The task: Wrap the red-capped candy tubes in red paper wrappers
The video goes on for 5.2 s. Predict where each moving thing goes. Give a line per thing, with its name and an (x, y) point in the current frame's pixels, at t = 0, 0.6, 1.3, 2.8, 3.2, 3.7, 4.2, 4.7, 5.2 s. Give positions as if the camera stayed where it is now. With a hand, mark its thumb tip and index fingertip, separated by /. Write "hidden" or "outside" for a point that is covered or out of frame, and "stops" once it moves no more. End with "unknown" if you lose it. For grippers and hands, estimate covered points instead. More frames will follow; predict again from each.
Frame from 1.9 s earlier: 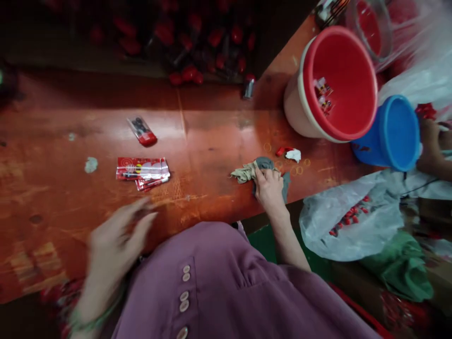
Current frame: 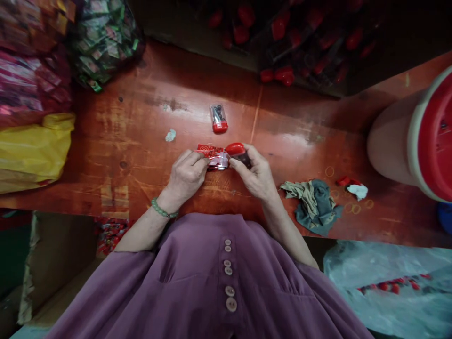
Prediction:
red-capped clear candy tube: (238, 153) (229, 152) (232, 162) (234, 170) (234, 172) (234, 173) (229, 170) (231, 164) (226, 164)
red printed wrapper sleeve: (214, 157) (208, 158) (211, 161) (213, 171) (211, 177) (214, 177) (212, 173) (209, 164) (206, 155)
left hand: (206, 161)/(209, 165) (204, 156)/(205, 159) (209, 169)/(214, 159) (218, 175)/(219, 174) (222, 185)/(227, 178) (225, 178)/(229, 180) (224, 175)/(227, 172) (208, 166)/(219, 166) (218, 163)/(220, 169)
right hand: (230, 160)/(229, 153) (221, 157)/(221, 152) (212, 166)/(222, 163) (228, 179)/(219, 172) (228, 183)/(226, 177) (228, 185)/(229, 178) (222, 182)/(221, 175) (222, 167)/(221, 159) (224, 159)/(221, 156)

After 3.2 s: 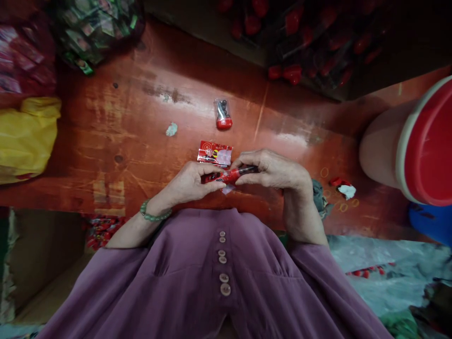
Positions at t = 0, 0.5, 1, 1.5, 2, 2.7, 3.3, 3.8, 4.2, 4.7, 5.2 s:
red-capped clear candy tube: (240, 172) (239, 173) (235, 170) (237, 164) (232, 163) (227, 165) (223, 157) (214, 156) (217, 156) (164, 206) hidden
red printed wrapper sleeve: (216, 176) (219, 176) (217, 172) (216, 163) (212, 154) (202, 145) (203, 137) (199, 144) (207, 153) (158, 206) hidden
left hand: (226, 184)/(231, 177) (230, 178)/(233, 179) (229, 174)/(231, 171) (217, 167)/(224, 165) (225, 163)/(224, 168) (217, 159)/(222, 154) (222, 150)/(225, 152) (213, 149)/(215, 149) (221, 161)/(226, 158) (176, 215)/(180, 205) unknown
right hand: (234, 182)/(231, 176) (233, 185)/(233, 177) (227, 182)/(225, 174) (229, 167)/(226, 158) (231, 159)/(226, 154) (225, 171)/(223, 156) (222, 163)/(224, 151) (219, 164)/(220, 150) (220, 167)/(224, 159) (200, 199)/(200, 186) (221, 164)/(216, 159)

